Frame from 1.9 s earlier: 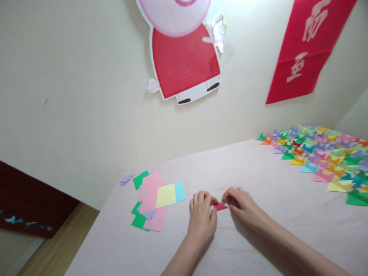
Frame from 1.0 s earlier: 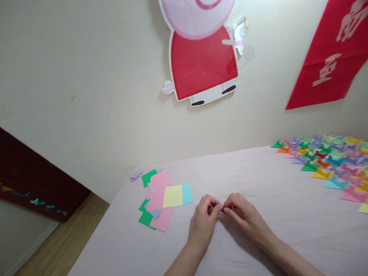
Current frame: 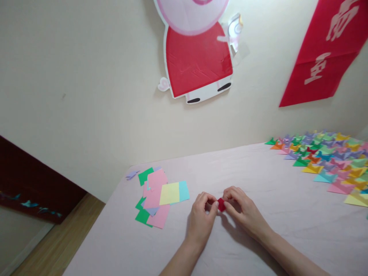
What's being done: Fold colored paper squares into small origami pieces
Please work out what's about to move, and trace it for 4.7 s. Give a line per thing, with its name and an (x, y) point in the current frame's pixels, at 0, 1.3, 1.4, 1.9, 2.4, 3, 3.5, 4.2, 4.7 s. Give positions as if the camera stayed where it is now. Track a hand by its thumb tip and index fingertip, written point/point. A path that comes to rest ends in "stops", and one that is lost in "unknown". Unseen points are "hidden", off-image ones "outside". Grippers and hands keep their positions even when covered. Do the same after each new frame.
red origami paper: (221, 205) (221, 207) (222, 207) (222, 207) (222, 206) (219, 207) (221, 209) (223, 189) (222, 192)
left hand: (216, 203)/(217, 205) (220, 209)/(223, 209) (221, 209)/(224, 209) (221, 209)/(223, 210) (219, 203)/(219, 206) (216, 199)/(217, 202) (219, 199)/(220, 204) (221, 191)/(216, 184) unknown
right hand: (225, 201)/(227, 206) (227, 205)/(225, 211) (227, 205)/(225, 210) (228, 204)/(225, 210) (227, 201)/(226, 206) (223, 202)/(220, 202) (221, 204)/(221, 203) (226, 187)/(230, 192) (223, 192)/(221, 193)

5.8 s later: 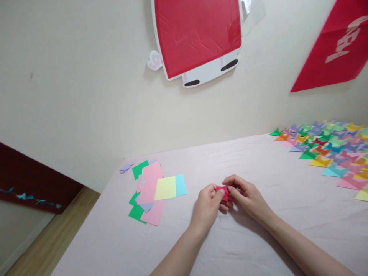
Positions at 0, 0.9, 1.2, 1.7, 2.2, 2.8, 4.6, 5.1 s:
left hand: (225, 189)/(226, 194) (227, 210)/(224, 193) (230, 210)/(225, 193) (233, 212)/(226, 193) (230, 218)/(226, 198) (232, 218)/(226, 195) unknown
right hand: (228, 186)/(224, 188) (225, 186)/(223, 188) (226, 184)/(228, 190) (227, 184)/(229, 191) (226, 186)/(222, 177) stops

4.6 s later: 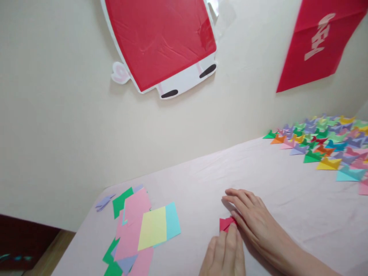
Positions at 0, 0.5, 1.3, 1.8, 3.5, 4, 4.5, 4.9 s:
right hand: (233, 211)/(222, 203) (236, 214)/(223, 203) (235, 214)/(231, 221) (239, 214)/(230, 212) (241, 220)/(231, 220) (233, 234)/(227, 233) (245, 221)/(231, 216) (224, 208)/(229, 219)

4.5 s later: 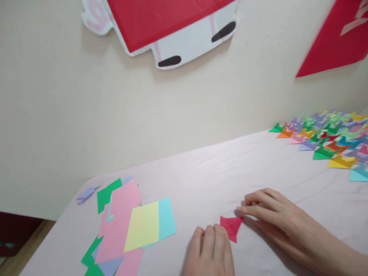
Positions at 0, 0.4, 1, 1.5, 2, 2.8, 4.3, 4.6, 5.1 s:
red origami paper: (231, 227) (230, 229) (223, 230) (224, 224) (226, 225) (227, 224) (224, 225) (224, 224) (222, 218)
left hand: (239, 254)/(225, 231) (229, 244)/(223, 237) (209, 232)/(225, 229) (217, 234)/(227, 228) (220, 226)/(223, 231) (224, 218)/(226, 222) (227, 213)/(225, 219) (223, 207)/(225, 220) (219, 238)/(228, 228)
right hand: (252, 222)/(236, 216) (230, 207)/(234, 220) (230, 222)/(228, 229) (233, 225)/(234, 239) (236, 224)/(237, 238) (232, 217)/(234, 226) (222, 216)/(228, 219) (224, 218)/(227, 218) (227, 217)/(229, 220)

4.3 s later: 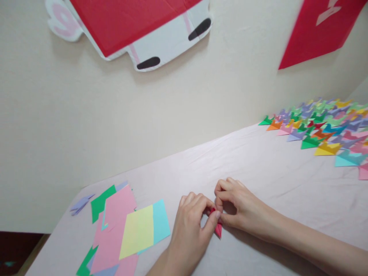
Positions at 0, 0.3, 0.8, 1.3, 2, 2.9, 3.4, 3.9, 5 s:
left hand: (219, 211)/(217, 218) (215, 206)/(217, 218) (211, 237)/(220, 226) (231, 257)/(222, 235) (222, 251)/(220, 232) (221, 251)/(219, 233) (222, 254)/(218, 228) (244, 269)/(221, 229) (244, 264)/(222, 228)
right hand: (215, 215)/(221, 217) (217, 216)/(220, 216) (219, 215)/(221, 218) (220, 217)/(222, 219) (217, 210)/(225, 220) (216, 211)/(212, 218) (213, 204)/(213, 212) (216, 204)/(212, 211) (223, 198)/(209, 187)

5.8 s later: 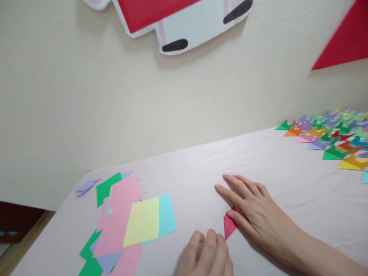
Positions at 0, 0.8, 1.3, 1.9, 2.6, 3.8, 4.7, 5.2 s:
red origami paper: (229, 225) (231, 222) (230, 223) (230, 219) (230, 223) (225, 216) (225, 215) (224, 210)
left hand: (240, 260)/(222, 245) (239, 253)/(229, 236) outside/(228, 237) outside/(229, 237) (234, 243)/(224, 222) (220, 219)/(224, 218) (220, 214)/(223, 220) (219, 208)/(220, 217)
right hand: (231, 206)/(215, 189) (231, 203)/(219, 183) (231, 203)/(212, 191) (228, 211)/(211, 192) (248, 219)/(237, 230) (238, 215)/(230, 217) (231, 209)/(234, 219) (236, 200)/(239, 208)

